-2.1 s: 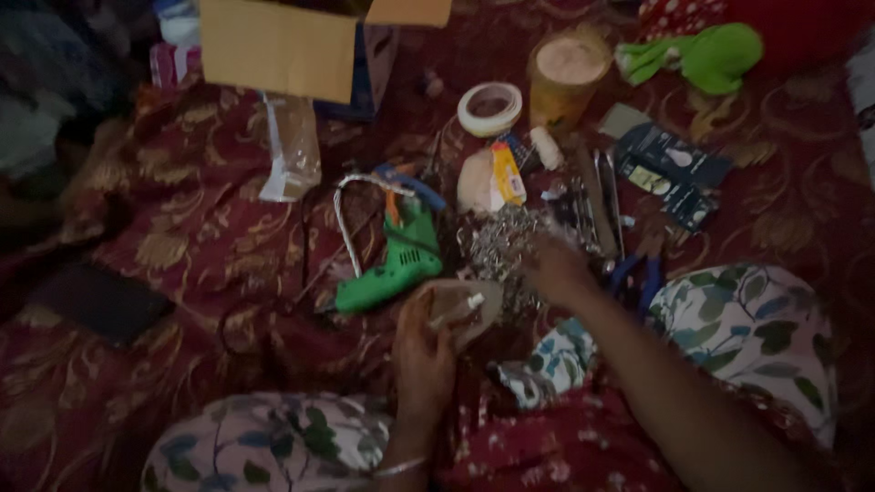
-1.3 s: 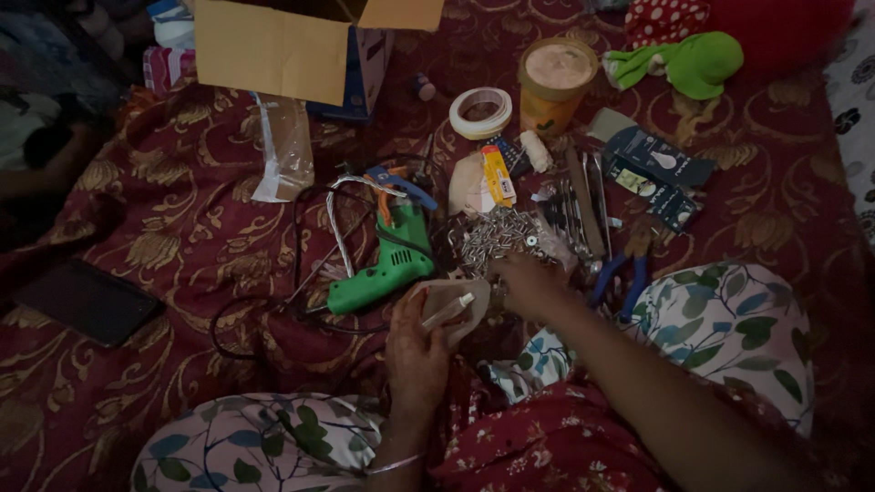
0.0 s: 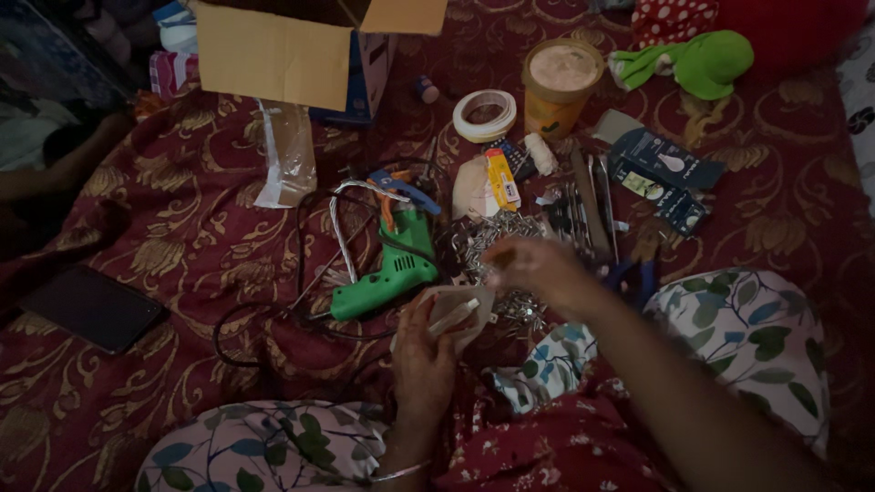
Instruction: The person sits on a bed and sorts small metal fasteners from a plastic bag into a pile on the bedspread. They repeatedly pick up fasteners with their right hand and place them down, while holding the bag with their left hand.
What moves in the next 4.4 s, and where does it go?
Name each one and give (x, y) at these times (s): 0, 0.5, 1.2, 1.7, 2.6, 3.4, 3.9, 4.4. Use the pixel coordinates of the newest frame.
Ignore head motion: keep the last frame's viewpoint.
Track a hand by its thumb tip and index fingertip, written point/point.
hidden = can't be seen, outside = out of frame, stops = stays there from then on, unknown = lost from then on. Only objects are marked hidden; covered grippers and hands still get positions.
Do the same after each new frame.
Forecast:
right hand: (492, 281)/(487, 262) (512, 274)/(515, 283) (510, 307)/(508, 297) (505, 288)/(509, 262) (523, 279)/(513, 265) (515, 279)/(504, 261) (508, 313)/(500, 271) (515, 261)/(512, 252)

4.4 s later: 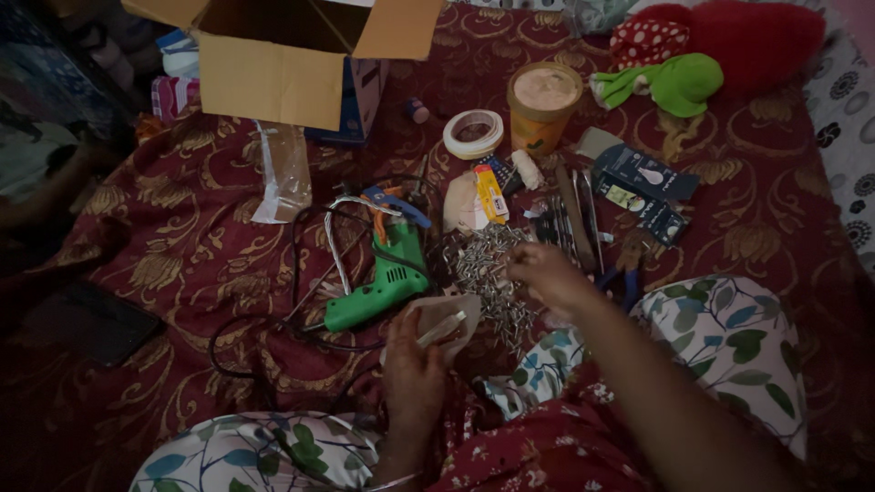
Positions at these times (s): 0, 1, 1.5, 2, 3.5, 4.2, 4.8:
right hand: (505, 270)/(502, 261) (461, 335)/(449, 317) (471, 276)/(468, 276) (499, 299)/(499, 274) (492, 325)/(473, 286) (504, 314)/(486, 293) (502, 292)/(488, 284)

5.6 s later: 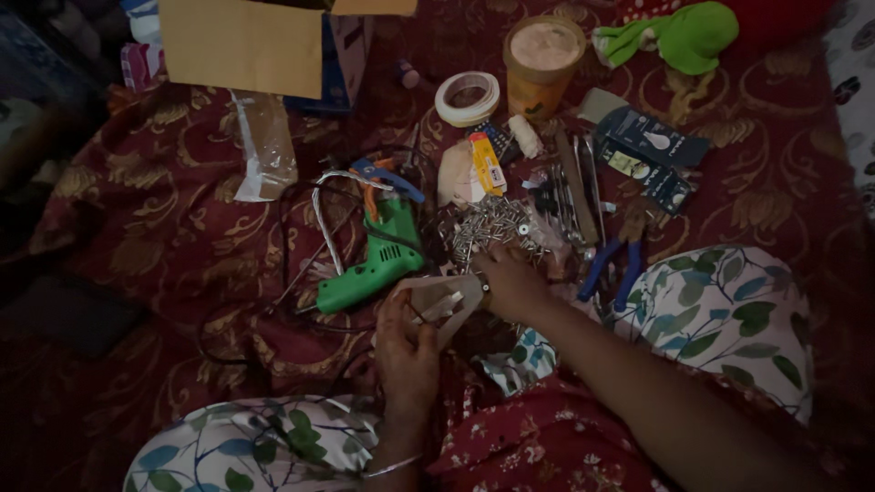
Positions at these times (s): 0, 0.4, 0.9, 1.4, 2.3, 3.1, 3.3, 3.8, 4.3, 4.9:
left hand: (427, 327)/(402, 290) (424, 328)/(404, 295) (429, 331)/(406, 292) (429, 327)/(405, 289) (410, 324)/(382, 284) (416, 320)/(384, 283) stops
right hand: (486, 300)/(474, 262) (485, 278)/(484, 273) (471, 277)/(465, 266) (468, 285)/(450, 273) (470, 376)/(446, 361) (514, 306)/(494, 261) (499, 325)/(475, 260) (493, 278)/(482, 262) (478, 315)/(465, 265) (492, 322)/(472, 279)

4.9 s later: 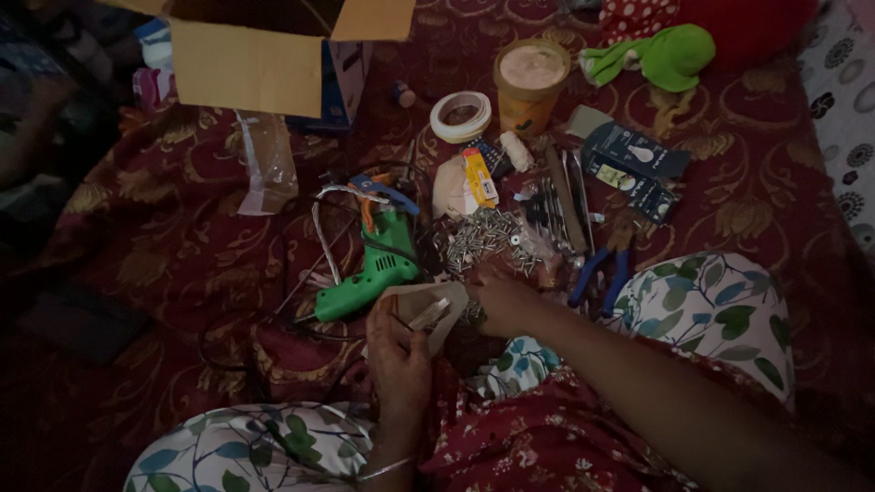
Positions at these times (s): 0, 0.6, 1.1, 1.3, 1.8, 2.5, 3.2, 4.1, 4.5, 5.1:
right hand: (488, 331)/(469, 288) (481, 276)/(470, 265) (440, 313)/(425, 297) (462, 283)/(452, 267) (487, 311)/(474, 274) (485, 299)/(484, 286) (447, 298)/(440, 285) (499, 336)/(477, 274) (475, 285)/(477, 268) (480, 316)/(469, 288)

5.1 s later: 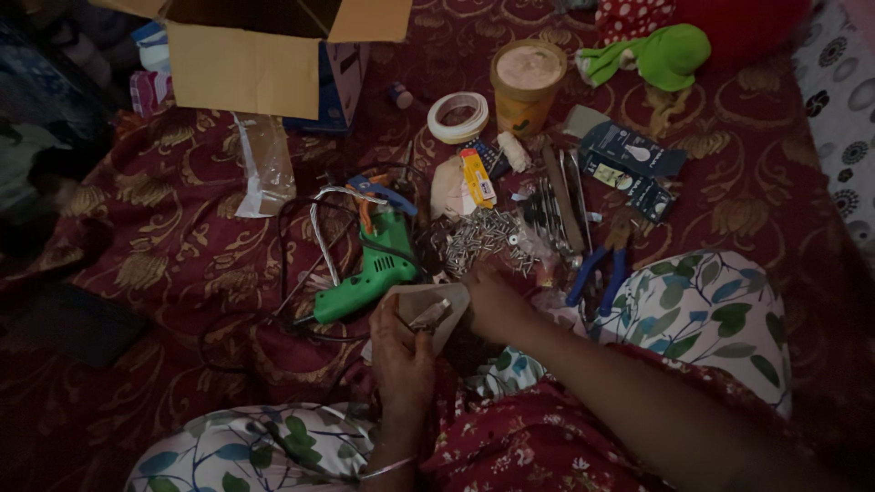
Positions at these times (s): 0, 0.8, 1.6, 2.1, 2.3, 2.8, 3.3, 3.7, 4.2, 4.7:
right hand: (477, 313)/(466, 285) (448, 289)/(439, 284) (476, 314)/(466, 279) (486, 311)/(477, 296) (484, 320)/(473, 283) (483, 323)/(474, 309) (472, 274)/(463, 264) (455, 286)/(444, 280) (471, 311)/(473, 271) (482, 320)/(477, 308)

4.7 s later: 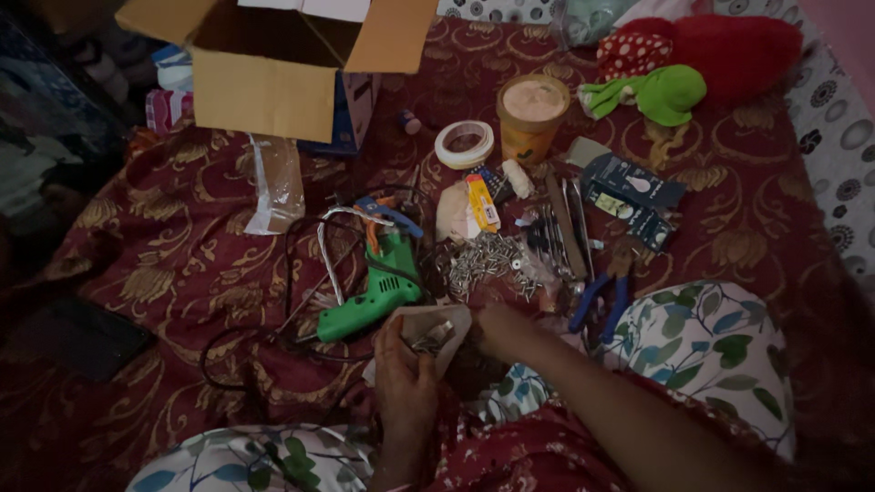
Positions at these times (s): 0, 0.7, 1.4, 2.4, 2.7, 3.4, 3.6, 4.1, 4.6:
right hand: (484, 346)/(479, 333) (474, 303)/(469, 296) (484, 282)/(502, 241) (473, 262)/(488, 234) (476, 274)/(475, 244) (483, 327)/(474, 313) (481, 318)/(476, 300) (446, 318)/(442, 308) (456, 311)/(442, 299)

